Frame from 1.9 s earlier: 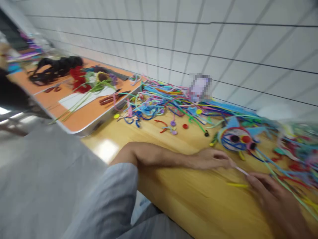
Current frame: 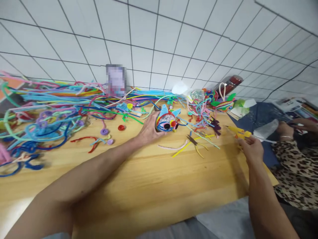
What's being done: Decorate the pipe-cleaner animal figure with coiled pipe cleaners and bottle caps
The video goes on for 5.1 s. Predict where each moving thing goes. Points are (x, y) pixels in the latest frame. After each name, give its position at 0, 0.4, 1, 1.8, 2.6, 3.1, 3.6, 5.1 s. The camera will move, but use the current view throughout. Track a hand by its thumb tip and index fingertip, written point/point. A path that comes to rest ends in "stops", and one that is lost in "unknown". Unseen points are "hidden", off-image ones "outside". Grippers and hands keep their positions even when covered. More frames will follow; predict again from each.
yellow hot glue gun: (241, 135) (226, 132) (189, 127) (177, 132) (173, 134) (172, 134) (173, 134) (176, 133)

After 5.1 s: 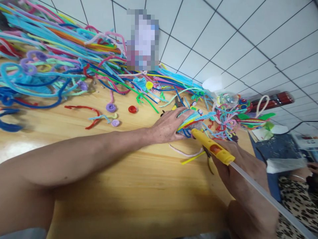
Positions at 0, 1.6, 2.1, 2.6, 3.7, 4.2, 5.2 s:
yellow hot glue gun: (214, 147) (258, 155) stops
short pale pink pipe cleaner: (186, 155) (186, 155) (177, 151) (204, 137) (199, 123) stops
left hand: (188, 136)/(195, 112) (184, 135)/(192, 109) (186, 137)/(193, 109) (187, 136)/(193, 108) (187, 127)/(194, 110) (187, 125)/(194, 110) (186, 125)/(193, 111)
right hand: (214, 152)/(211, 143) (253, 160)/(255, 164) (180, 152)/(179, 154) (209, 138)/(208, 138) (201, 122)/(199, 125) (198, 120)/(199, 121) (200, 121)/(198, 122)

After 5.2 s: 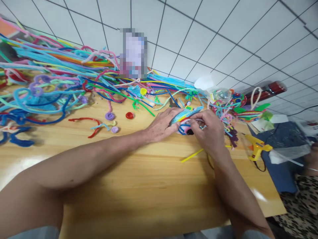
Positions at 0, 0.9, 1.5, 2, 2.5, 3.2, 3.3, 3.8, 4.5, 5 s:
right hand: (193, 119)/(191, 121) (197, 119)/(188, 119) (197, 120)/(188, 119) (196, 120)/(186, 119) (196, 122)/(187, 121) (196, 121)/(188, 120) (197, 121)/(188, 120) (192, 125)/(184, 124) (191, 125)/(185, 125) (190, 123)/(186, 124)

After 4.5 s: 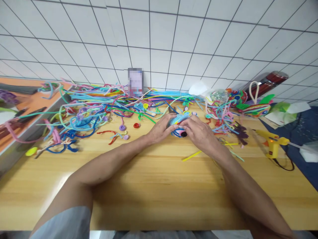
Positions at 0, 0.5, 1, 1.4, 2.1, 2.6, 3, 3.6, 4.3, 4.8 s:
left hand: (178, 127)/(178, 117) (178, 127)/(179, 117) (177, 126)/(179, 118) (178, 125)/(178, 118) (176, 122)/(176, 117) (172, 122)/(177, 117) (175, 126)/(177, 118) (174, 124)/(177, 117) (173, 125)/(175, 118) (178, 124)/(174, 118)

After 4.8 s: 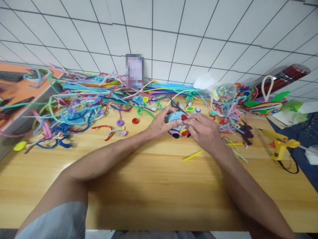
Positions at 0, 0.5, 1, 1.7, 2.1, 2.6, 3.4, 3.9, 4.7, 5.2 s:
multicolored pipe-cleaner animal figure: (178, 125) (178, 126) (181, 127) (180, 127) (180, 128) (180, 128) (186, 127) (183, 128) stops
left hand: (181, 122)/(177, 114) (179, 122)/(174, 115) (179, 124)/(174, 116) (179, 124)/(175, 116) (179, 124)/(174, 117) (180, 125)/(174, 117) (186, 127)/(179, 116) (182, 130)/(185, 117) (187, 127)/(186, 119) (183, 127)/(184, 118)
right hand: (189, 123)/(182, 124) (195, 123)/(189, 123) (194, 129)/(186, 126) (189, 126)/(189, 132) (193, 130)/(188, 128) (192, 130)/(185, 127) (197, 127)/(187, 124) (193, 128)/(183, 127) (192, 128)/(191, 131) (190, 126)/(191, 130)

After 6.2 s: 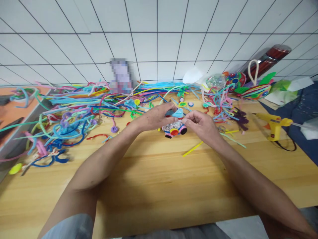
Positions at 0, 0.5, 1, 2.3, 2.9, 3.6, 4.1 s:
short pale pink pipe cleaner: (178, 119) (179, 119) (180, 118) (180, 120) (179, 120) (179, 123) (176, 128)
left hand: (176, 119)/(176, 115) (176, 119)/(175, 116) (178, 119)/(174, 115) (180, 121)/(174, 115) (181, 122)/(175, 114) (181, 122)/(177, 117) (177, 129)/(176, 120)
right hand: (183, 120)/(184, 123) (183, 120)/(185, 120) (183, 120)/(185, 119) (182, 122)/(185, 120) (181, 123)/(184, 121) (182, 123)/(183, 123) (179, 128)/(179, 124)

